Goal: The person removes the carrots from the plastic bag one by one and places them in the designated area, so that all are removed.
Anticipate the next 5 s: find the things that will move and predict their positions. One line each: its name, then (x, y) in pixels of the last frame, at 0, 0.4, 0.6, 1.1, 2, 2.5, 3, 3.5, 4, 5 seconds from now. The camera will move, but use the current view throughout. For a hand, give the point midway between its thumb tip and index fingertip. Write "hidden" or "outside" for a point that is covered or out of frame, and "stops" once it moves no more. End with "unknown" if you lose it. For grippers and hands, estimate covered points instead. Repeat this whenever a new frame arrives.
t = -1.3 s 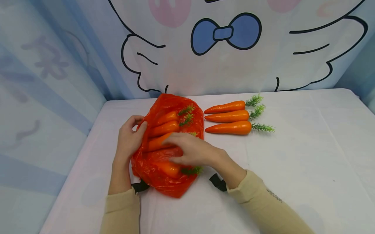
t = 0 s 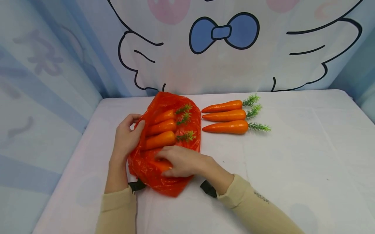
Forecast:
orange carrot with green top: (159, 165) (160, 164) (159, 163) (162, 158) (178, 143) (189, 137) (203, 136) (216, 134) (225, 135) (228, 140)
right hand: (160, 167) (163, 166) (164, 165) (169, 158) (184, 144) (196, 137) (209, 136) (222, 135) (230, 136) (238, 140)

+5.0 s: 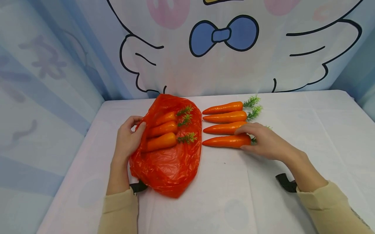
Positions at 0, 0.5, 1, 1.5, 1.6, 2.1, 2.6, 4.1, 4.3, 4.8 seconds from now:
right hand: (239, 141) (240, 141) (239, 140) (238, 137) (238, 136) (224, 131) (207, 129) (175, 135) (171, 136) (166, 138)

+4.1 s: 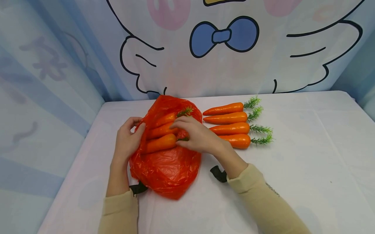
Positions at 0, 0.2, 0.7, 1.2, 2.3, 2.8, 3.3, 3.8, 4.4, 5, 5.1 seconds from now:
orange carrot with green top: (159, 144) (159, 144) (158, 144) (157, 144) (157, 148) (157, 148) (157, 148) (159, 149) (162, 145) (169, 140) (172, 139)
right hand: (175, 136) (172, 137) (166, 139) (163, 141) (164, 147) (165, 147) (165, 147) (166, 148) (171, 144) (178, 140) (180, 139)

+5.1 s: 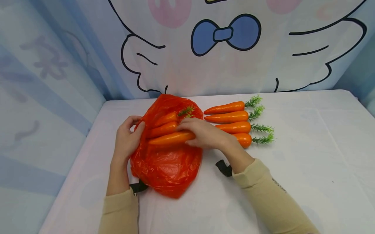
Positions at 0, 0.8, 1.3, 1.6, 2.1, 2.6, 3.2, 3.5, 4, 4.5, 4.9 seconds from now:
orange carrot with green top: (173, 138) (196, 131) (219, 121) (232, 116) (252, 112) (267, 107) (283, 100) (289, 101) (285, 105) stops
right hand: (181, 138) (202, 130) (224, 121) (237, 117) (257, 112) (271, 106) (288, 101) (294, 102) (292, 106) (289, 107) (288, 106)

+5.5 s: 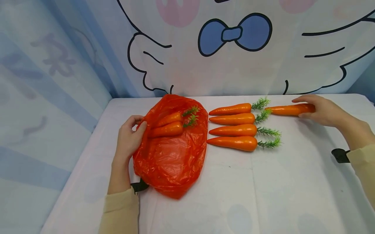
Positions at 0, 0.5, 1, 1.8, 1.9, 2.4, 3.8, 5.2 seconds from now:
right hand: (296, 109) (291, 106) (277, 101) (242, 101) (236, 102) (215, 106) (170, 124) (175, 136)

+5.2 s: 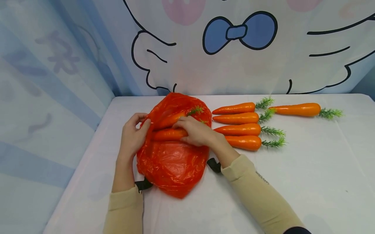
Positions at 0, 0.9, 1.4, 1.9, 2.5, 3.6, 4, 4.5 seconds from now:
orange carrot with green top: (168, 135) (168, 135) (169, 133) (174, 130) (179, 126) (198, 121) (210, 117) (222, 116)
right hand: (178, 134) (178, 134) (179, 133) (183, 129) (188, 127) (206, 122) (216, 120) (230, 118)

